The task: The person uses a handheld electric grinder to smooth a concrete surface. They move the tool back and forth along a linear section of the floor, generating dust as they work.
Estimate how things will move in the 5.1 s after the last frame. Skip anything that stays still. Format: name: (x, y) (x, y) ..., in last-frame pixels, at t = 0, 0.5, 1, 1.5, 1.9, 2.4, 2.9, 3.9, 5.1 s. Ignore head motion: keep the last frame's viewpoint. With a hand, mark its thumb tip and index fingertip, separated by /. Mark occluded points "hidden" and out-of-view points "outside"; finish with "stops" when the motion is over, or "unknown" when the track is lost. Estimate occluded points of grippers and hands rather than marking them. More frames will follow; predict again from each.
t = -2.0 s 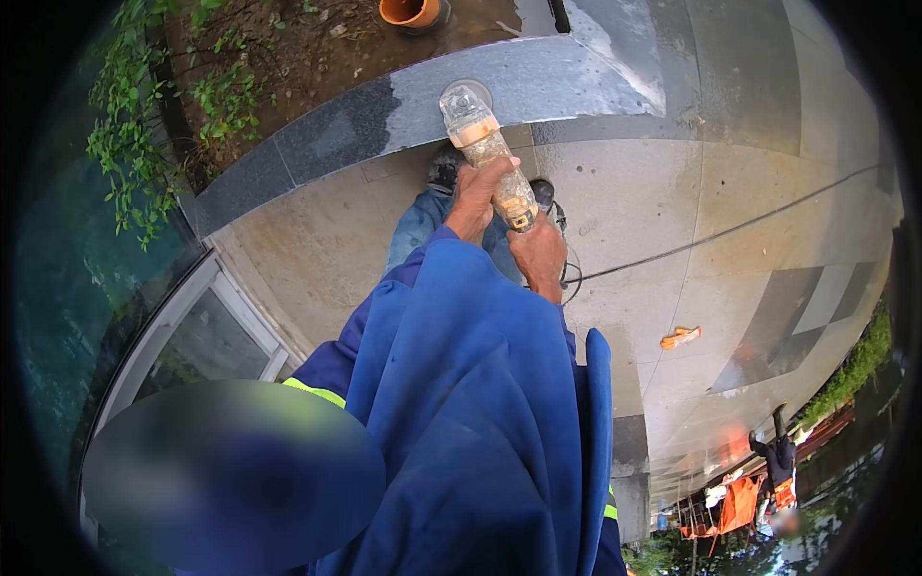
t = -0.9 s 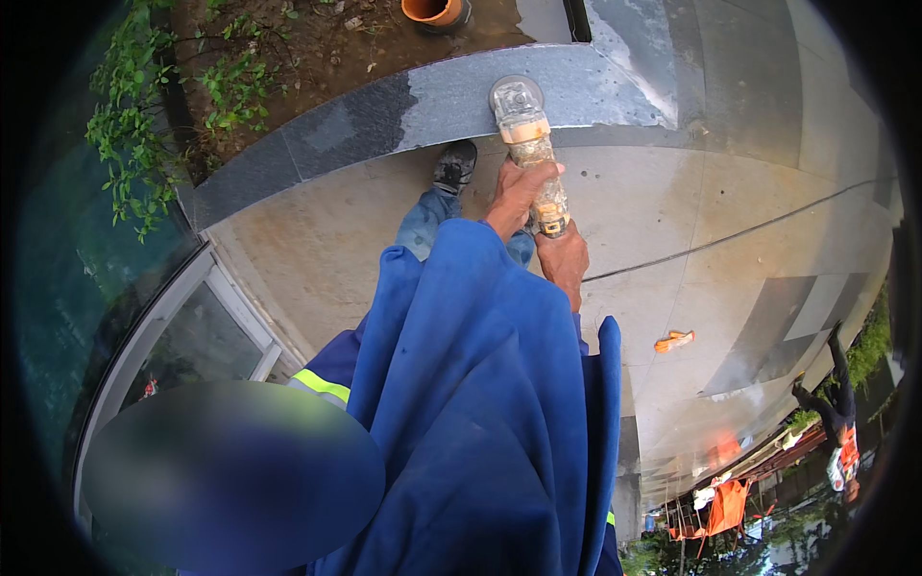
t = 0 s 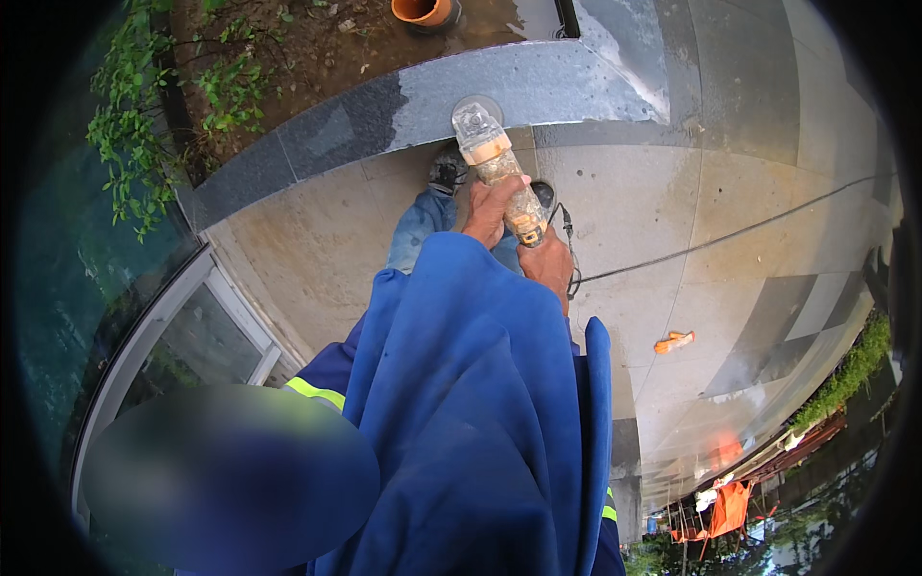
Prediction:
handheld electric grinder: (497, 168) (564, 161) (571, 160) (460, 167) (557, 159) (467, 170) (616, 164) (581, 179) (645, 184)
left hand: (523, 178)/(515, 169) (589, 179)/(576, 161) (596, 179)/(583, 161) (484, 176)/(480, 169) (580, 177)/(571, 164) (492, 180)/(487, 174) (639, 189)/(626, 167) (609, 202)/(599, 187) (668, 208)/(655, 184)
right hand: (524, 245)/(538, 236) (562, 241)/(576, 231) (564, 242)/(578, 233) (491, 241)/(508, 231) (555, 240)/(570, 235) (498, 246)/(514, 239) (599, 244)/(612, 236) (581, 257)/(594, 249) (621, 254)/(632, 248)

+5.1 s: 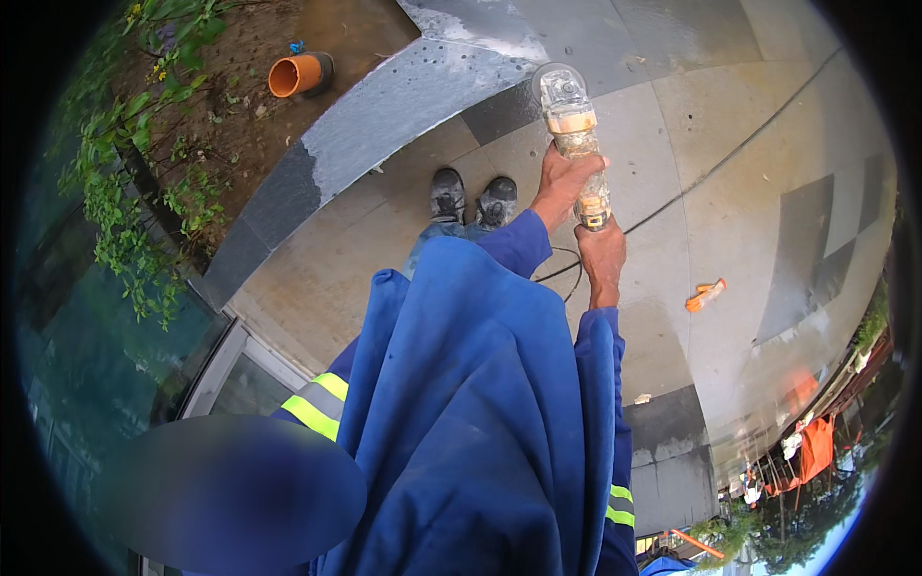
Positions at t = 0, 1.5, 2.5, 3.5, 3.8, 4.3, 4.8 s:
handheld electric grinder: (576, 145) (548, 153) (547, 146) (560, 150) (568, 144) (554, 141) (542, 141)
left hand: (602, 162)/(585, 141) (579, 166)/(567, 151) (581, 163)/(565, 147) (589, 165)/(574, 147) (596, 162)/(580, 142) (586, 156)/(570, 138) (573, 158)/(557, 140)
right hand: (579, 228)/(593, 217) (562, 235)/(576, 223) (557, 232)/(569, 220) (560, 233)/(570, 221) (564, 230)/(574, 217) (561, 227)/(571, 213) (552, 226)/(564, 215)

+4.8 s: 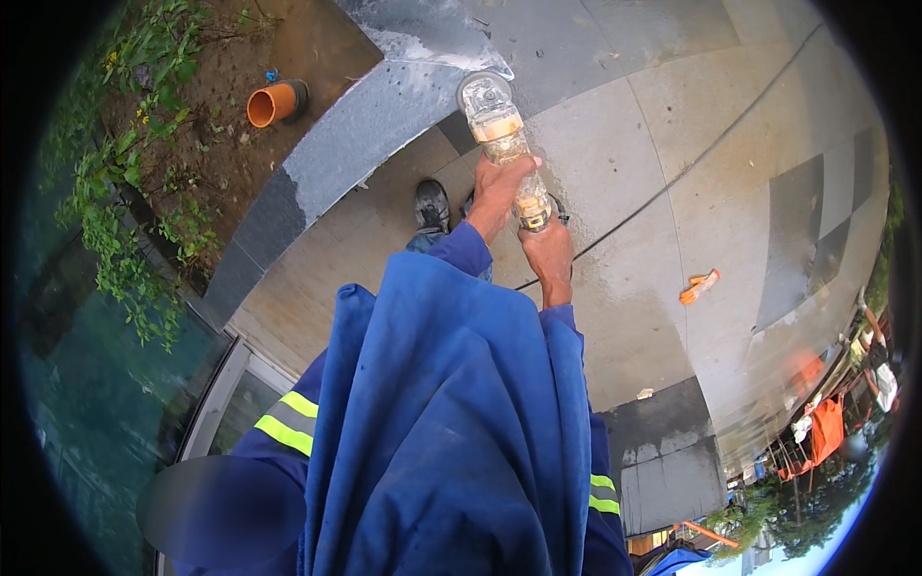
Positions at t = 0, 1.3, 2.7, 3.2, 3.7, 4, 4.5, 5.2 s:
handheld electric grinder: (506, 148) (525, 154) (529, 153) (525, 151) (529, 151) (547, 136) (543, 139) (524, 150)
left hand: (536, 162)/(520, 146) (555, 167)/(539, 148) (558, 164)/(544, 147) (557, 162)/(543, 146) (560, 163)/(541, 143) (574, 149)/(557, 131) (569, 155)/(552, 135) (555, 162)/(541, 146)
right hand: (525, 231)/(537, 218) (539, 234)/(551, 219) (545, 230)/(557, 217) (544, 231)/(556, 216) (545, 230)/(556, 217) (552, 222)/(563, 208) (549, 224)/(560, 212) (539, 233)/(551, 219)

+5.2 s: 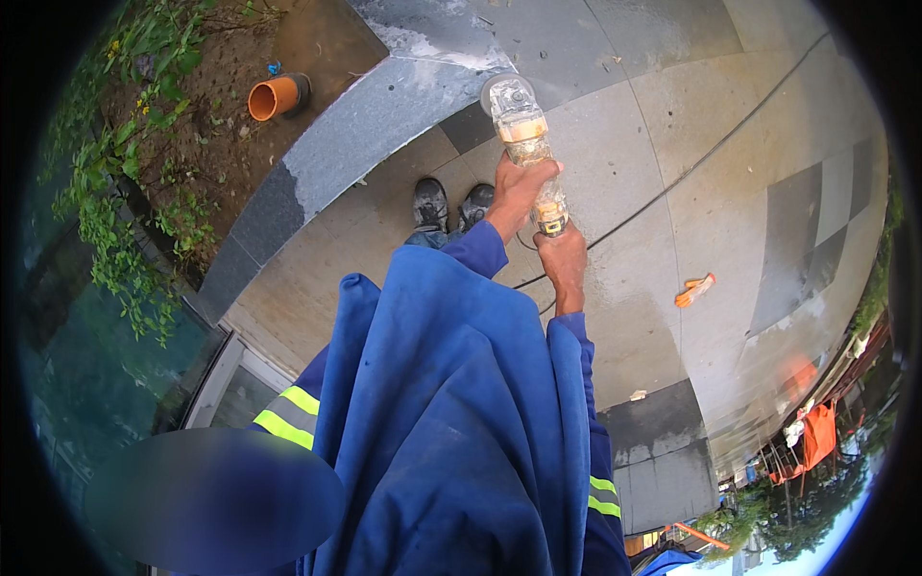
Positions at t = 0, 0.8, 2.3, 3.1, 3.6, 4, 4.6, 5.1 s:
handheld electric grinder: (529, 151) (529, 136) (542, 134) (541, 142) (550, 158) (528, 149) (538, 138) (539, 132)
left hand: (559, 165)/(546, 148) (561, 152)/(542, 134) (568, 148)/(555, 133) (567, 156)/(550, 136) (566, 169)/(550, 147) (558, 165)/(542, 146) (563, 158)/(549, 137) (562, 151)/(548, 130)
right hand: (541, 234)/(552, 220) (544, 222)/(554, 209) (546, 220)/(557, 208) (539, 226)/(550, 214) (535, 238)/(548, 226) (526, 234)/(539, 221) (527, 225)/(540, 215) (527, 217)/(539, 208)

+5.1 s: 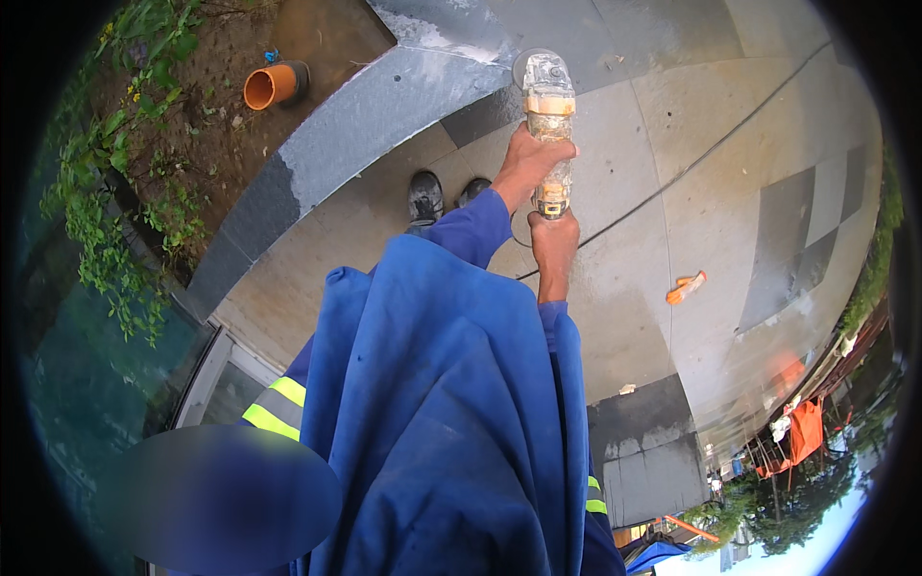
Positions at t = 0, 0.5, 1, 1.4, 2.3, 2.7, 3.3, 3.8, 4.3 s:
handheld electric grinder: (549, 131) (547, 127) (543, 137) (541, 154) (542, 154) (541, 157) (543, 144) (550, 139) (546, 136)
left hand: (573, 151)/(558, 129) (571, 151)/(555, 127) (567, 161)/(553, 138) (563, 176)/(549, 151) (566, 176)/(552, 152) (564, 177)/(550, 153) (567, 167)/(551, 144) (572, 160)/(558, 137) (571, 159)/(558, 136)
right hand: (533, 216)/(544, 207) (530, 215)/(543, 207) (524, 225)/(538, 215) (520, 237)/(533, 224) (521, 237)/(532, 226) (519, 237)/(530, 228) (523, 229)/(535, 219) (526, 223)/(538, 214) (525, 223)/(538, 212)

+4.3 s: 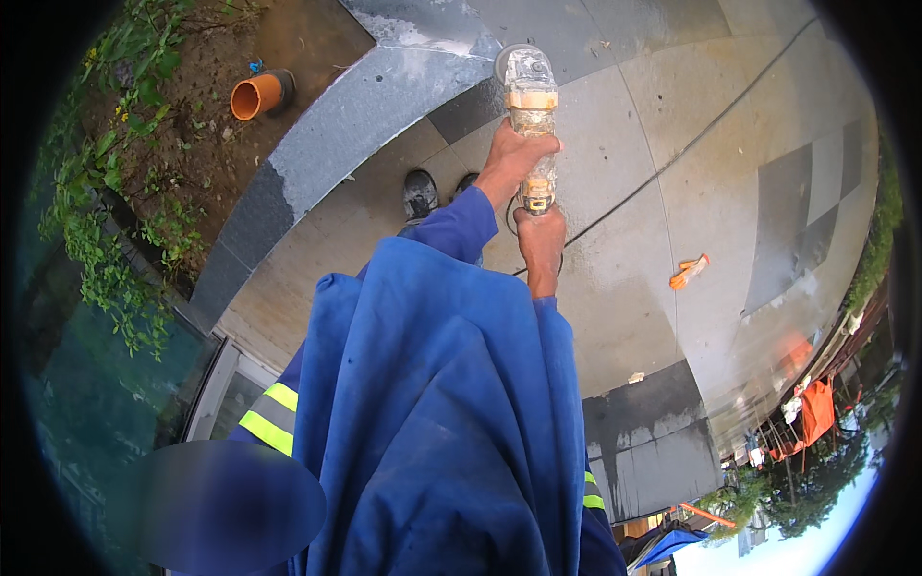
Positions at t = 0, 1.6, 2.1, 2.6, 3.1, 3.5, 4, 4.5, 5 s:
handheld electric grinder: (532, 125) (529, 140) (537, 132) (533, 129) (522, 148) (510, 141) (511, 151) stops
left hand: (558, 146)/(544, 125) (554, 153)/(540, 134) (563, 152)/(550, 131) (559, 147)/(546, 125) (549, 166)/(536, 140) (539, 160)/(526, 138) (539, 173)/(524, 148) stops
right hand: (517, 214)/(530, 203) (514, 222)/(525, 211) (518, 218)/(529, 212) (518, 217)/(528, 209) (512, 233)/(526, 223) (506, 227)/(520, 214) (503, 233)/(515, 224) stops

